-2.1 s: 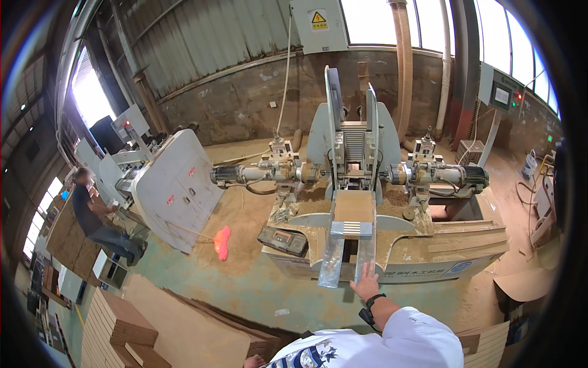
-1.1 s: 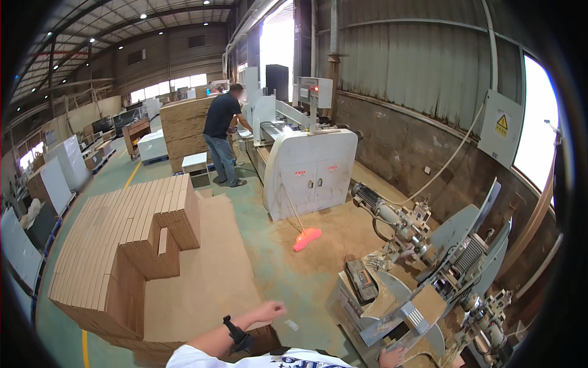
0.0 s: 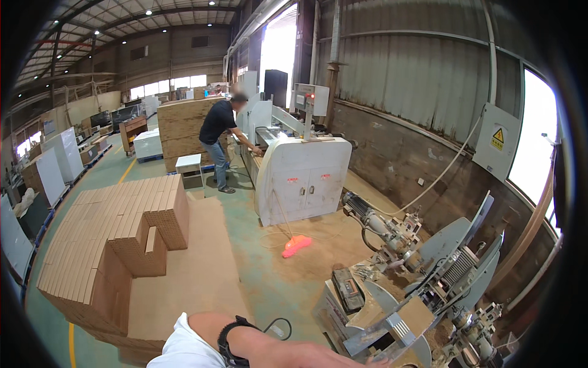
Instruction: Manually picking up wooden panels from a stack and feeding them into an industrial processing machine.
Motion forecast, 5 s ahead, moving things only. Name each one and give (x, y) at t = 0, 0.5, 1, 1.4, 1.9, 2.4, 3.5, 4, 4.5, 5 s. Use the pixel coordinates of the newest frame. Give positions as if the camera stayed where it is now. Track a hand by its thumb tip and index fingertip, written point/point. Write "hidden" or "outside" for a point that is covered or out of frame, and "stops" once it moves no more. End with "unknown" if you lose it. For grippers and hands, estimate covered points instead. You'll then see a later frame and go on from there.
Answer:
left hand: outside (271, 336)/(268, 332) (225, 338)/(219, 327) (228, 344)/(221, 333) (230, 347)/(220, 332) (232, 347)/(219, 331) unknown

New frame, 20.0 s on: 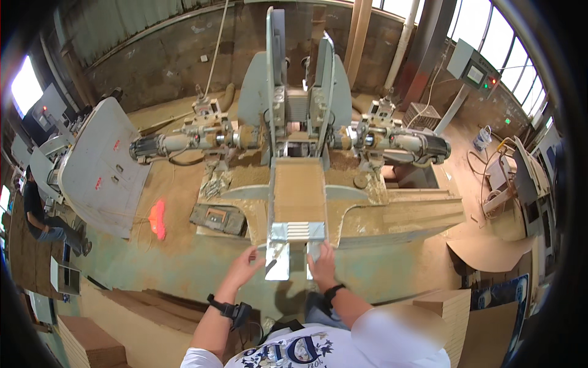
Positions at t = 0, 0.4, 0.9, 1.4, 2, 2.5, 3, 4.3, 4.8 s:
ribbed metal block: (298, 231) (300, 238) (297, 251) (294, 255) (302, 173) stops
bundle of wooden panels: (299, 191) (299, 191) (296, 211) (300, 209) (301, 218) (300, 218) (298, 218) (300, 234) (300, 236)
left hand: (264, 264)/(257, 253) (289, 254)/(289, 232) (289, 264)/(286, 247) (290, 267)/(282, 252) (289, 273)/(289, 252) (293, 260)/(300, 244) (299, 255)/(306, 235) (309, 270)/(310, 237) (308, 269)/(305, 271)
right hand: (311, 257)/(322, 247) (320, 205)/(326, 192) (291, 187)/(299, 179) (294, 266)/(279, 245) (307, 181)/(305, 164) (297, 183)/(295, 165) (289, 202)/(293, 183) (291, 223)/(287, 200) (291, 222)/(290, 196)

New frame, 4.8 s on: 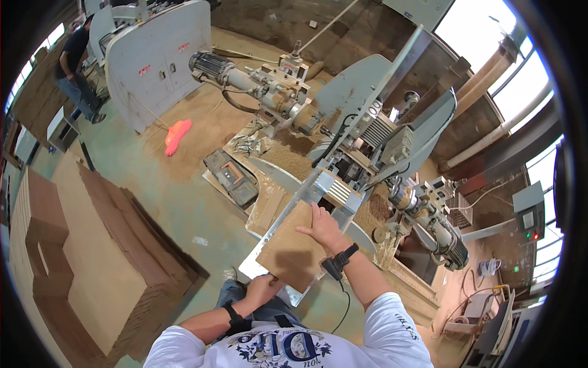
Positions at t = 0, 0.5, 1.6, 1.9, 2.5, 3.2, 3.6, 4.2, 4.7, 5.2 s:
bundle of wooden panels: (296, 247) (302, 248) (311, 224) (339, 244) (323, 241) (206, 213) (86, 234) (36, 247) (34, 255) (31, 251)
left hand: (282, 284)/(278, 283) (294, 269)/(291, 264) (302, 256)/(293, 243) (313, 260)/(323, 255) (292, 253)/(305, 250) (143, 230)/(169, 230) (51, 248)/(60, 243) (22, 243)/(28, 243) (19, 251)/(27, 246) (19, 258)/(28, 250)
right hand: (298, 230)/(314, 205) (305, 232)/(322, 211) (323, 220)/(330, 177) (334, 230)/(340, 200) (309, 229)/(319, 214) (228, 219)/(234, 192) (103, 237)/(104, 228) (47, 245)/(50, 251) (49, 248)/(52, 251) (52, 259)/(56, 257)

